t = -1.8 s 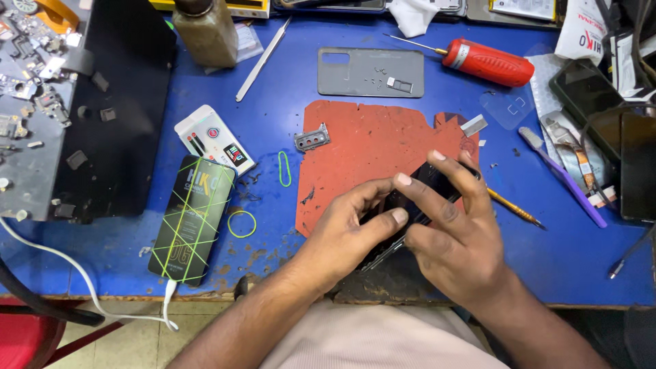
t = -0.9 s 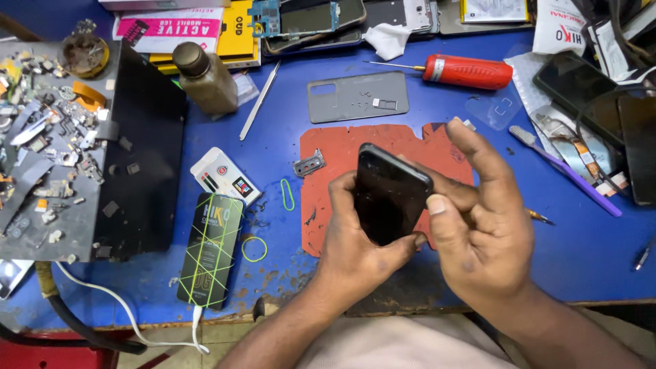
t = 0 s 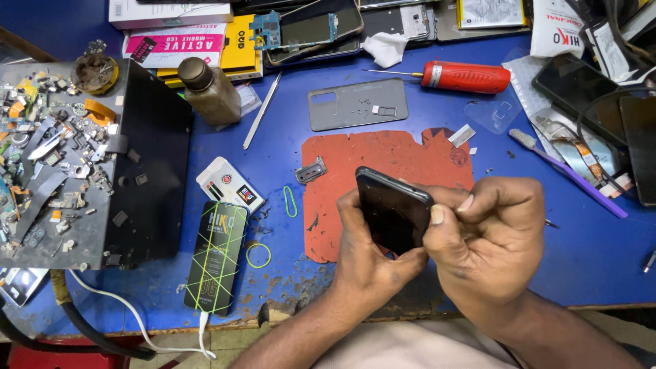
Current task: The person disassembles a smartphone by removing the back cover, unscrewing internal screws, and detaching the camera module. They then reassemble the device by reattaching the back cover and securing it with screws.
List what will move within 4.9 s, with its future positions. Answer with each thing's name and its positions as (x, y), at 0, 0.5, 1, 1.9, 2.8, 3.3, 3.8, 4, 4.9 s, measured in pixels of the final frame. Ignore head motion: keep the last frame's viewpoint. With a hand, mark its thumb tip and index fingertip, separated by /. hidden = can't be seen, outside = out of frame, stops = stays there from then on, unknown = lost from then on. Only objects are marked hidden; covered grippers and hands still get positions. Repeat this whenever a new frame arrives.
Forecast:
black smartphone: (394, 210) (392, 217) (401, 224) (366, 214) (373, 219) (371, 219) (370, 218) (369, 215) (362, 210)
left hand: (423, 244)/(383, 195) (385, 230)/(356, 201) (378, 239)/(375, 206) (336, 195)/(317, 190) (361, 209)/(342, 200) (361, 215)/(352, 195) (366, 216)/(357, 197) (370, 216)/(357, 198) (398, 216)/(358, 169)
right hand: (436, 213)/(475, 207) (449, 224)/(473, 208) (444, 213)/(461, 196) (434, 236)/(461, 233) (394, 225)/(408, 216) (381, 222)/(390, 207) (379, 219)/(389, 209) (380, 219)/(389, 209) (384, 208)/(383, 193)

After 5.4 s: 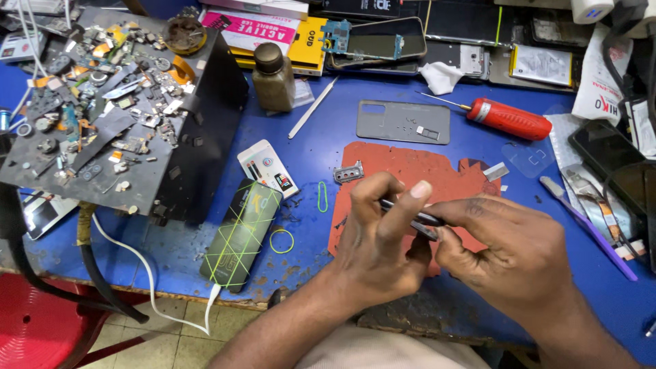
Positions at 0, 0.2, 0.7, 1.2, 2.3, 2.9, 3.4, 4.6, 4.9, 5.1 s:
black smartphone: (415, 222) (391, 223) (347, 212) (350, 220) (375, 233) (388, 231) (391, 232) (400, 239) stops
black plastic phone midframe: (418, 214) (397, 209) (348, 210) (401, 173) (447, 131) stops
white phone battery with yellow edges: hidden hidden (364, 218) (365, 230) (383, 251) (396, 254) (394, 250) hidden hidden hidden
left hand: (421, 229)/(420, 187) (393, 234)/(375, 169) (322, 231)/(309, 149) (314, 222)/(322, 147) (317, 194)/(367, 159) (402, 254)/(417, 215) (405, 258)/(418, 240) (408, 256)/(410, 200) (408, 260)/(415, 205) (409, 262)/(415, 206)
right hand: (439, 229)/(436, 208) (426, 229)/(424, 205) (383, 262)/(378, 198) (431, 211)/(406, 180) (420, 254)/(425, 225) (414, 235)/(420, 222) (415, 235)/(420, 224) (416, 253)/(419, 236) stops

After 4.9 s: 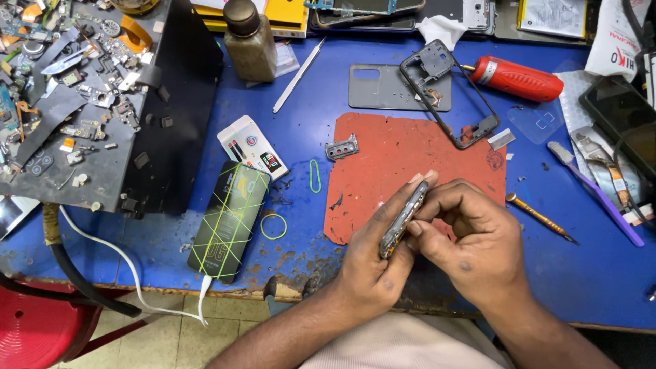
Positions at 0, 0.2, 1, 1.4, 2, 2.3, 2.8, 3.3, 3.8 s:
black smartphone: (403, 218) (402, 217) (367, 200) (369, 197) (375, 197) (374, 196) (357, 197) (347, 202) (380, 219)
white phone battery with yellow edges: hidden hidden (376, 219) (382, 218) (385, 211) (384, 211) (386, 226) (476, 170) (438, 184)
left hand: (408, 237)/(415, 179) (409, 239)/(415, 179) (336, 178)/(377, 148) (345, 191)/(384, 152) (357, 233)/(376, 144) (356, 228)/(375, 144) (332, 208)/(381, 170) (301, 173)/(367, 161) (344, 186)/(406, 189)
right hand: (416, 226)/(423, 216) (414, 225)/(422, 215) (439, 294)/(432, 285) (424, 271)/(421, 250) (380, 251)/(395, 237) (379, 246)/(394, 230) (397, 249)/(408, 240) (490, 177)/(496, 179) (415, 220)/(423, 207)

